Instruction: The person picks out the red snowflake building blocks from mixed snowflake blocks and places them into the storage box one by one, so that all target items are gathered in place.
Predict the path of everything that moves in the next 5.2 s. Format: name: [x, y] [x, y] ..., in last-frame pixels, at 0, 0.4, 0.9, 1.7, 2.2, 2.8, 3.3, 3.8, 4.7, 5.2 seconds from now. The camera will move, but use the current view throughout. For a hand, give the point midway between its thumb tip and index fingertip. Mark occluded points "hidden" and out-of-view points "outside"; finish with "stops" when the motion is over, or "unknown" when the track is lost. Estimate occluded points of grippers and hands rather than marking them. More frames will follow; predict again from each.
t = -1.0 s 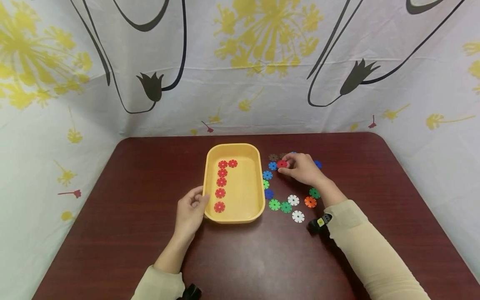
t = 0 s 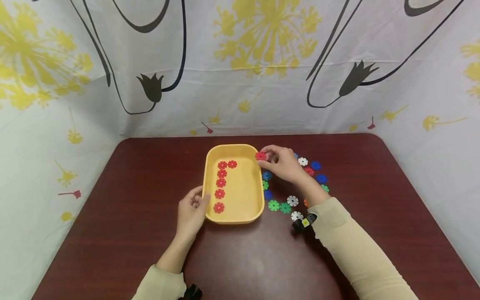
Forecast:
red snowflake block: [261, 157] [250, 158] [241, 161] [229, 163] [232, 170] stops
right hand: [263, 158] [253, 160] [242, 162] [232, 164] [234, 173] [236, 157] [259, 152] [283, 154] [301, 175] [297, 177]

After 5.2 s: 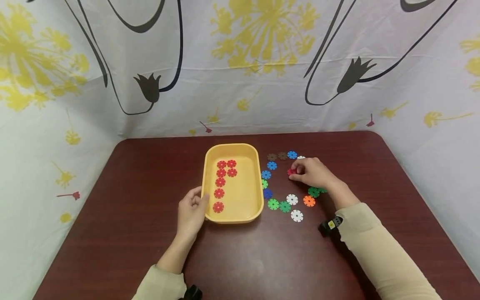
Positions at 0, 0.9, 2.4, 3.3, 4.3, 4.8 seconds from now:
red snowflake block: [292, 172] [292, 172] [277, 164] [261, 162] [242, 167] [232, 168]
right hand: [296, 175] [296, 174] [280, 166] [261, 164] [243, 168] [234, 171]

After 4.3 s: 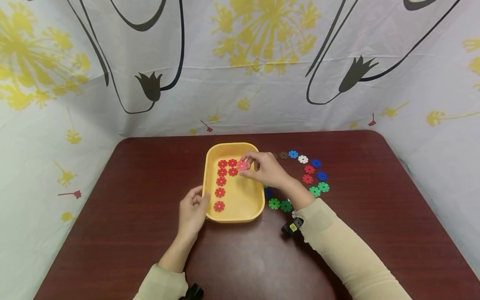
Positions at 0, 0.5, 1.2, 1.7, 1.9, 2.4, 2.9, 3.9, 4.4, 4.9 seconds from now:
red snowflake block: [243, 166] [233, 168] [233, 178] [230, 182] [230, 183] [232, 181] stops
red snowflake block: [309, 169] [309, 169] [309, 169] [309, 169] [309, 169] [309, 169] [309, 169] [309, 169] [309, 169] [298, 172]
right hand: [244, 168] [235, 170] [235, 181] [236, 176] [232, 178] [231, 174] [257, 155] [296, 157] [310, 164] [302, 170]

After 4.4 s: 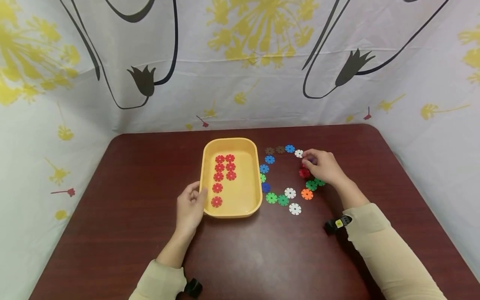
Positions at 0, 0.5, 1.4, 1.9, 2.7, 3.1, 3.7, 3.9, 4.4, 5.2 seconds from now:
red snowflake block: [305, 163] [295, 167] [289, 173] [288, 169] [287, 171] [285, 167] [280, 160] [278, 160] [272, 157] [257, 157]
right hand: [307, 159] [299, 165] [294, 176] [289, 170] [289, 172] [286, 169] [281, 162] [279, 162] [274, 160] [258, 158]

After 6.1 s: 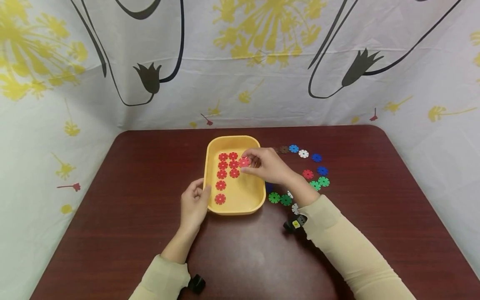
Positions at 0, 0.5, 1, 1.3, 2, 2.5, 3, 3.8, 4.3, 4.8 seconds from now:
red snowflake block: [245, 162] [233, 173] [232, 181] stops
red snowflake block: [307, 174] [307, 174] [307, 174] [307, 174] [307, 174] hidden hidden [301, 173] [300, 175] [297, 173]
right hand: [246, 165] [234, 176] [235, 185] [235, 181] [259, 159] [285, 160] [302, 164] [305, 176] [305, 177] [299, 174]

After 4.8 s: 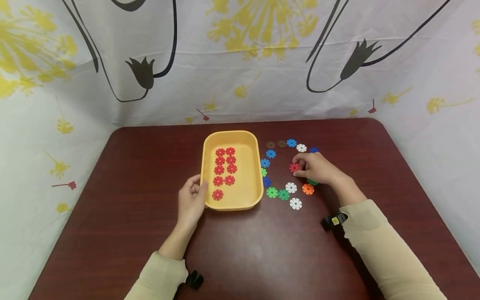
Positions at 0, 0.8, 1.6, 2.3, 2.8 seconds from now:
red snowflake block: [295, 168] [280, 159] [253, 161] [237, 169] [227, 180]
right hand: [297, 169] [282, 162] [255, 164] [239, 174] [228, 184]

